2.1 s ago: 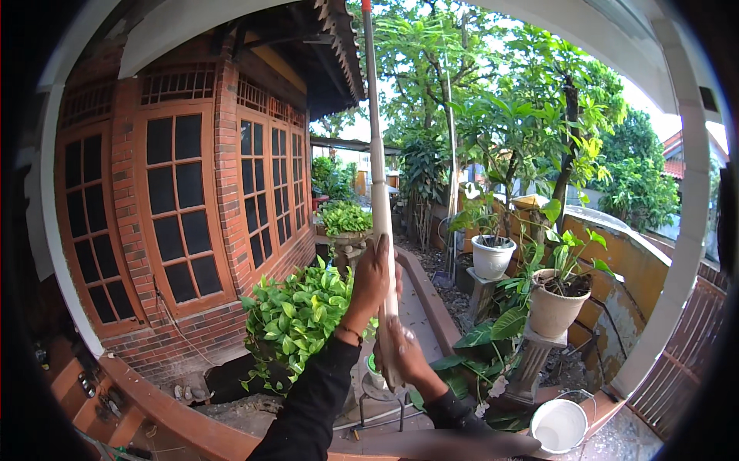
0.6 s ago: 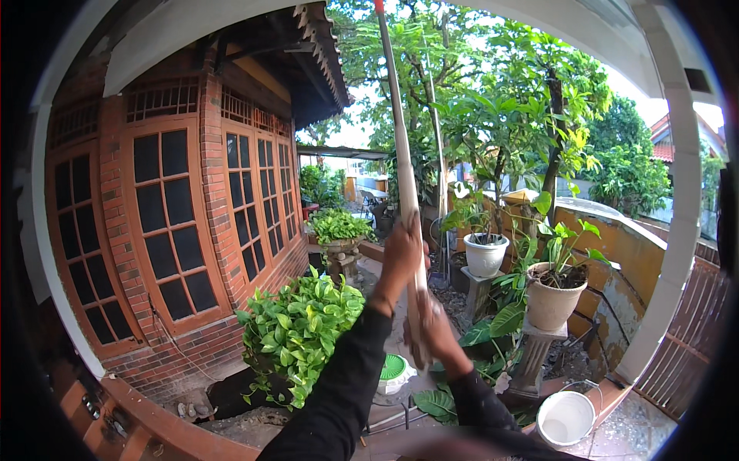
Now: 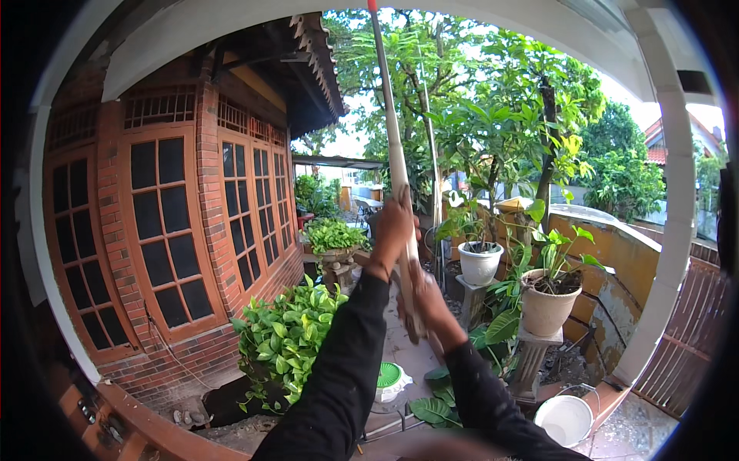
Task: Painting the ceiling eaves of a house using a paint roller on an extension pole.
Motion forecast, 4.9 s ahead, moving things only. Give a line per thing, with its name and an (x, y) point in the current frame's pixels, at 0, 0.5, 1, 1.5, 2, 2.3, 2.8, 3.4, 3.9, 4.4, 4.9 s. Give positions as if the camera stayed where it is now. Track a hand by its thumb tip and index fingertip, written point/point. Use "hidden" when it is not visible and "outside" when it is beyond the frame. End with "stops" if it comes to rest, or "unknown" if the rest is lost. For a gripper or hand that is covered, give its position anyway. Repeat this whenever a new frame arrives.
paint roller on extension pole: (391, 121) (401, 166) (458, 157) (462, 94) (467, 80) (456, 94) (471, 84) (484, 86) (492, 91) (498, 96) (505, 99)
left hand: (408, 185)/(409, 211) (423, 275)/(421, 289) (470, 267)/(470, 280) (470, 283)/(480, 291) (475, 251)/(485, 271) (465, 248)/(477, 267) (491, 247)/(488, 256) (504, 243)/(503, 259) (510, 249)/(506, 263) (515, 251)/(512, 266) (523, 248)/(519, 262)
right hand: (412, 266)/(402, 277) (421, 351)/(422, 341) (460, 341)/(454, 345) (474, 209)/(467, 228) (470, 180)/(471, 202) (456, 184)/(458, 205) (476, 179)/(473, 202) (486, 175)/(481, 200) (494, 184)/(487, 204) (499, 188)/(497, 211) (506, 185)/(504, 207)

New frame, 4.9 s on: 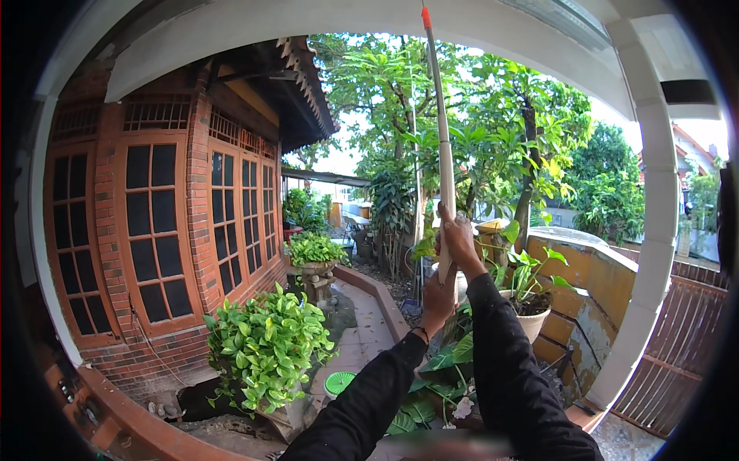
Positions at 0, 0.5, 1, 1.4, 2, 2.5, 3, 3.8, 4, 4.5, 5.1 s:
paint roller on extension pole: (442, 121) (437, 124) (393, 129) (355, 112) (347, 121) (333, 121) (296, 129) (321, 122) (324, 133) (352, 123) (395, 153)
left hand: (455, 265)/(455, 279) (444, 274)/(444, 288) (389, 293)/(391, 304) (363, 268)/(371, 281) (342, 269)/(350, 283) (330, 269)/(339, 283) (298, 267)/(310, 278) (319, 264)/(328, 275) (330, 281)/(339, 295) (357, 307)/(374, 322) (393, 234)/(407, 227)
right hand: (441, 204)/(441, 225) (432, 212)/(431, 233) (378, 228)/(380, 244) (351, 207)/(355, 225) (334, 214)/(341, 227) (321, 217)/(330, 225) (289, 213)/(299, 224) (309, 209)/(317, 227) (317, 230)/(328, 231) (351, 238)/(351, 241) (390, 304)/(398, 296)

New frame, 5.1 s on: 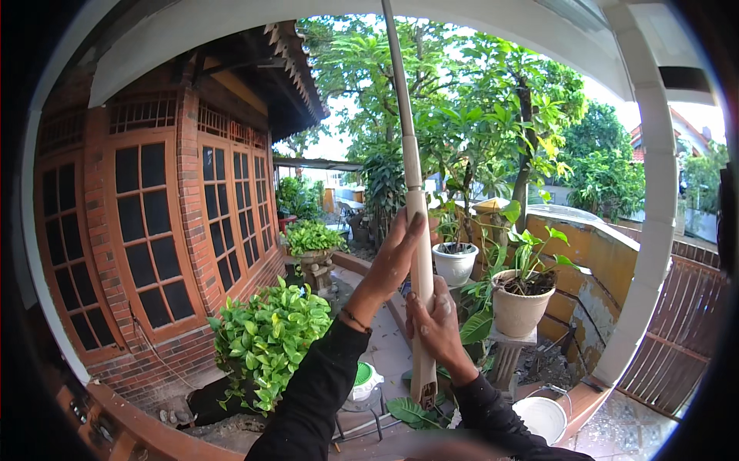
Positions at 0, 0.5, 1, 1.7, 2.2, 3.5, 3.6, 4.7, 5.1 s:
paint roller on extension pole: (409, 138) (444, 182) (462, 265) (480, 147) (469, 94) (487, 98) (489, 98) (505, 112) (518, 113)
left hand: (412, 222)/(422, 214) (423, 405)/(413, 397) (430, 421)/(419, 414) (475, 340)/(473, 346) (478, 268)/(479, 279) (511, 242)/(509, 256) (512, 242)/(511, 256) (523, 238)/(521, 250) (538, 237)/(536, 247)
right hand: (411, 295)/(418, 286) (410, 335)/(419, 315) (431, 356)/(439, 346) (473, 244)/(478, 231) (467, 167)/(465, 168) (498, 159)/(490, 163) (500, 158)/(492, 161) (515, 166)/(509, 168) (530, 167)/(526, 164)

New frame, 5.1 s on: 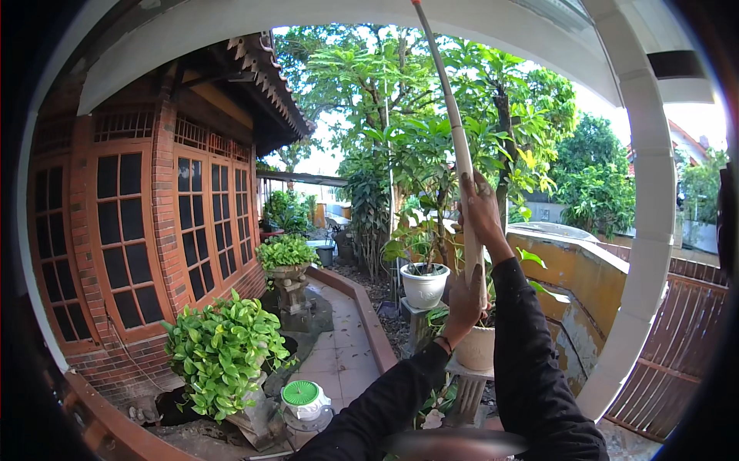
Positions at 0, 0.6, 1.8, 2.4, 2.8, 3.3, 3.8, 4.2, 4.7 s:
paint roller on extension pole: (451, 108) (433, 111) (449, 109) (414, 108) (419, 99) (416, 118) (390, 111) (402, 103) (410, 107)
left hand: (478, 264)/(480, 276) (458, 263)/(464, 275) (476, 260)/(476, 275) (436, 275)/(442, 289) (438, 260)/(445, 277) (444, 292)/(447, 300) (409, 291)/(419, 304) (418, 265)/(427, 280) (423, 266)/(433, 282)
right hand: (466, 174)/(467, 172) (445, 176)/(444, 181) (457, 172)/(458, 175) (421, 174)/(428, 175) (424, 164)/(427, 173) (422, 189)/(432, 191) (393, 191)/(404, 196) (403, 169)/(411, 182) (412, 176)/(417, 188)

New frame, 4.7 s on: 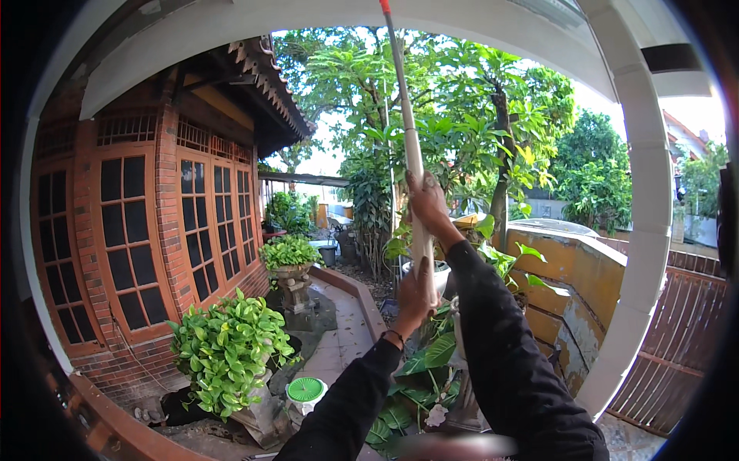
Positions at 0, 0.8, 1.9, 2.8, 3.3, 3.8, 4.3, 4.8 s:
paint roller on extension pole: (406, 108) (449, 108) (459, 111) (454, 112) (449, 297) (434, 338) (429, 345) (430, 390)
left hand: (422, 260)/(432, 276) (467, 255)/(474, 274) (484, 257)/(483, 270) (474, 259)/(480, 277) (409, 410)/(423, 401) outside outside outside
right hand: (410, 174)/(414, 186) (454, 167)/(457, 181) (467, 168)/(469, 183) (458, 172)/(463, 186) (420, 423)/(430, 418) outside outside outside

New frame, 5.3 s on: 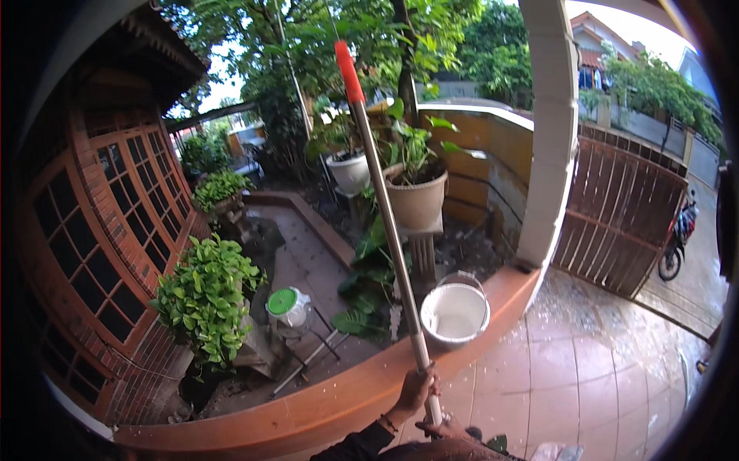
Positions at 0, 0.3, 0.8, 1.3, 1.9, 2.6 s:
paint roller on extension pole: (391, 236) (406, 225) (436, 190) (465, 147) (469, 36) (498, 137)
left hand: (435, 364)/(435, 375) (458, 351)/(459, 362) (494, 340)/(493, 349) (520, 280)/(517, 293) (467, 228)/(455, 214) (465, 149)/(468, 152)
right hand: (419, 427)/(425, 424) (448, 413)/(451, 412) (496, 399)/(495, 395) (497, 382)/(492, 375) (493, 235)/(504, 195) (521, 300)/(534, 271)

